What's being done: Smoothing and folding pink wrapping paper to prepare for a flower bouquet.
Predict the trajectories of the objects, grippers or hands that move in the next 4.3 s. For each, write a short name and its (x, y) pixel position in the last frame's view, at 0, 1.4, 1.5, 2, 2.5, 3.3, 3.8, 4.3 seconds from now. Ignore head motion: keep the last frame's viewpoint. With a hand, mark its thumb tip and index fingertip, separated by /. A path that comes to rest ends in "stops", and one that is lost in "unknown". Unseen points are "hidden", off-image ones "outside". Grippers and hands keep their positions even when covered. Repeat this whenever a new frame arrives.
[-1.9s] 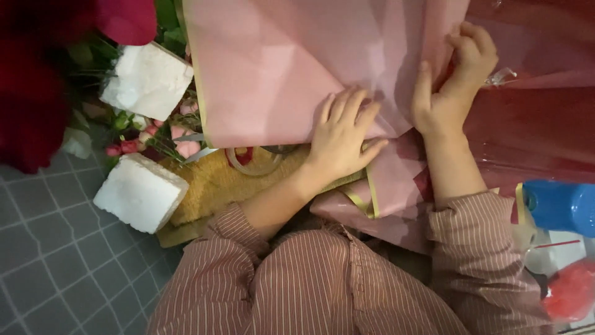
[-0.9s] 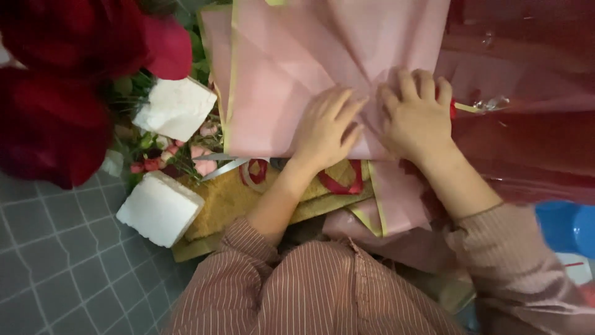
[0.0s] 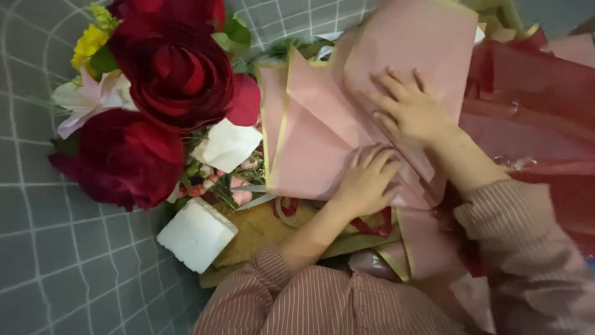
left hand: (401, 190)/(403, 165) (415, 231)/(424, 193) (416, 230)/(423, 193) (415, 231)/(413, 199) (414, 230)/(411, 200) (415, 227)/(422, 197) (415, 209)/(421, 195) (416, 209)/(421, 195)
right hand: (376, 117)/(370, 96) (380, 78)/(386, 54) (380, 79)/(385, 55) (378, 81)/(384, 56) (372, 82)/(381, 59) (419, 99)/(420, 78) (400, 154)/(416, 113) (395, 165)/(416, 145)

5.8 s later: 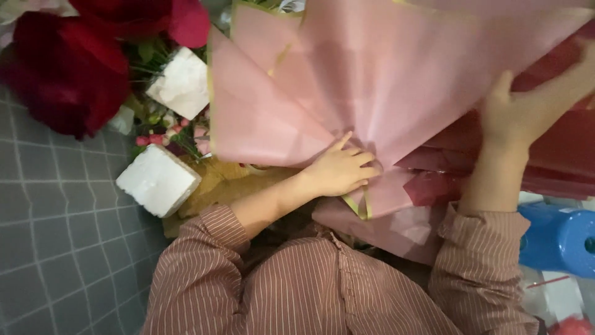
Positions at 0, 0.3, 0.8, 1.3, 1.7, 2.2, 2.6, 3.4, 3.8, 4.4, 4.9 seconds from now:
pink wrapping paper with gold trim: (358, 70) (360, 70) (341, 98) (321, 105) (315, 104) (315, 108) (315, 102) (317, 102) (314, 105) (317, 103) (308, 105)
left hand: (363, 182)/(377, 172) (363, 176)/(376, 171) (353, 205)/(352, 171) (291, 160)/(287, 152) (286, 111)/(274, 79) (283, 120)/(266, 85) (285, 117)/(266, 83) (290, 121)/(258, 84) (293, 124)/(258, 84) (295, 124)/(258, 82) (280, 121)/(275, 100)
right hand: (510, 63)/(575, 38) (346, 110)/(348, 107) (352, 90)/(353, 60) (338, 105)/(336, 85) (329, 109)/(330, 76) (330, 97)/(345, 60) (341, 75)/(350, 40) (287, 106)/(284, 73) (288, 108)/(284, 73) (291, 106)/(286, 71) (301, 92)/(296, 62)

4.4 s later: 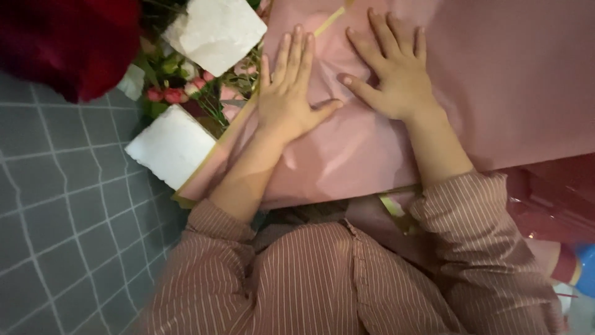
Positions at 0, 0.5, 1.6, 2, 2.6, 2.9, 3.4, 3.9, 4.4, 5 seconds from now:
pink wrapping paper with gold trim: (381, 84) (372, 88) (369, 84) (387, 84) (421, 84) (426, 76) (445, 87) (433, 81) (440, 69) (457, 67)
left hand: (344, 103)/(309, 38) (331, 104)/(331, 75) (331, 101)/(306, 49) (333, 100)/(305, 48) (339, 91)/(311, 29) (421, 106)/(422, 41) (465, 100)/(470, 67) (472, 120)/(479, 90) (468, 93)/(480, 72) (483, 116)/(499, 74)
right hand: (345, 82)/(350, 30) (365, 64)/(369, 21) (336, 85)/(331, 46) (356, 72)/(357, 28) (373, 60)/(386, 10) (383, 55)/outside outside outside outside outside

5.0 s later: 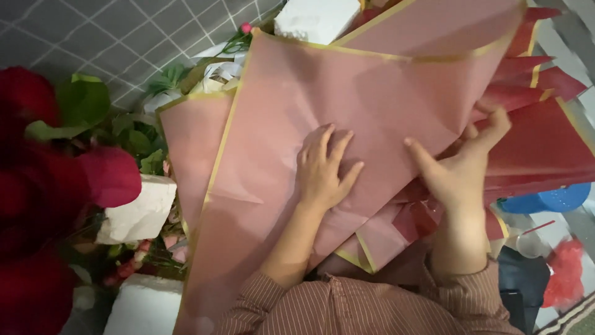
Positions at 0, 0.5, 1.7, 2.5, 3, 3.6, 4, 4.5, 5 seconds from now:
pink wrapping paper with gold trim: (316, 149) (310, 157) (288, 153) (283, 159) (282, 159) (286, 156) (285, 148) stops
left hand: (359, 162)/(349, 133) (367, 175)/(358, 138) (328, 141)/(320, 129) (308, 130)/(293, 120) (304, 128)/(289, 118) (314, 132)/(291, 116) (313, 137)/(293, 115) (325, 145)/(319, 119) (349, 195)/(318, 131)
right hand: (413, 137)/(478, 110) (378, 169)/(424, 132) (352, 204)/(349, 178) (360, 228)/(355, 219) (355, 227)/(353, 222) (332, 173)/(326, 160) (309, 125)/(302, 100) (317, 122)/(314, 93) (317, 122)/(315, 93)

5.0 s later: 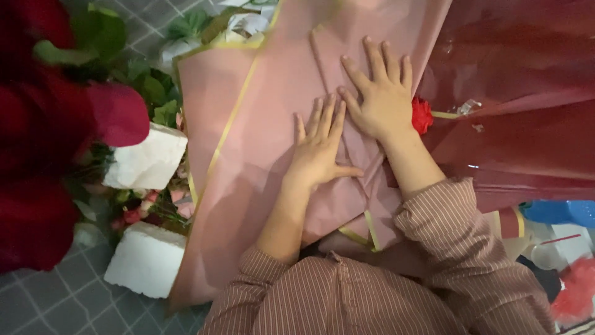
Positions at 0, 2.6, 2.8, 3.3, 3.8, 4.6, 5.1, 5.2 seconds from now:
pink wrapping paper with gold trim: (307, 116) (313, 150) (309, 145) (307, 145) (299, 142) (309, 121) (301, 110) (300, 109)
left hand: (364, 176)/(341, 103) (374, 213)/(382, 185) (376, 215)/(379, 187) (365, 246)/(375, 209) (258, 268)/(263, 242) (221, 131)/(225, 126) (269, 131)/(236, 108) (297, 149)/(260, 116)
right hand: (341, 92)/(343, 59) (355, 89)/(365, 90) (323, 119)/(315, 99) (328, 106)/(322, 88) (326, 102)/(321, 79) (334, 104)/(331, 84) stops

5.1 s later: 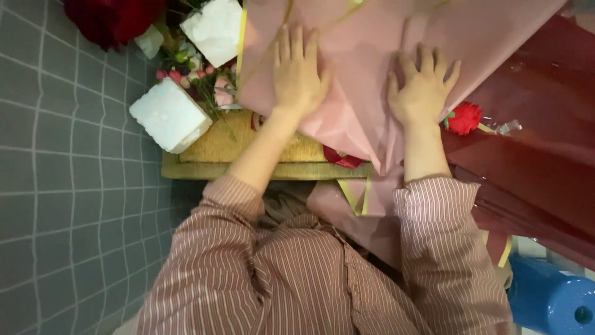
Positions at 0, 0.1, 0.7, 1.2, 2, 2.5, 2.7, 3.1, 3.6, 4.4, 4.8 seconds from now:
pink wrapping paper with gold trim: (363, 61) (363, 59) (366, 66) (372, 62) (390, 61) (418, 49) (415, 47) (387, 45) (396, 36) (389, 45) (382, 68)
left hand: (329, 61)/(313, 28) (343, 89)/(330, 41) (367, 135)/(349, 112) (344, 158)/(370, 149) (346, 109)/(334, 105) (369, 95)/(370, 59) (378, 88)/(371, 61) (378, 89)/(366, 72) (387, 116)/(390, 91) (380, 126)/(384, 105) (384, 113)/(387, 101)
right hand: (391, 76)/(400, 54) (392, 74)/(400, 53) (398, 70)/(410, 49) (399, 68)/(414, 46) (471, 73)/(521, 48) (531, 94)/outside (517, 83)/(594, 47) (425, 62)/(434, 48) (422, 65)/(434, 38) (424, 64)/(436, 36) (436, 80)/(429, 59)

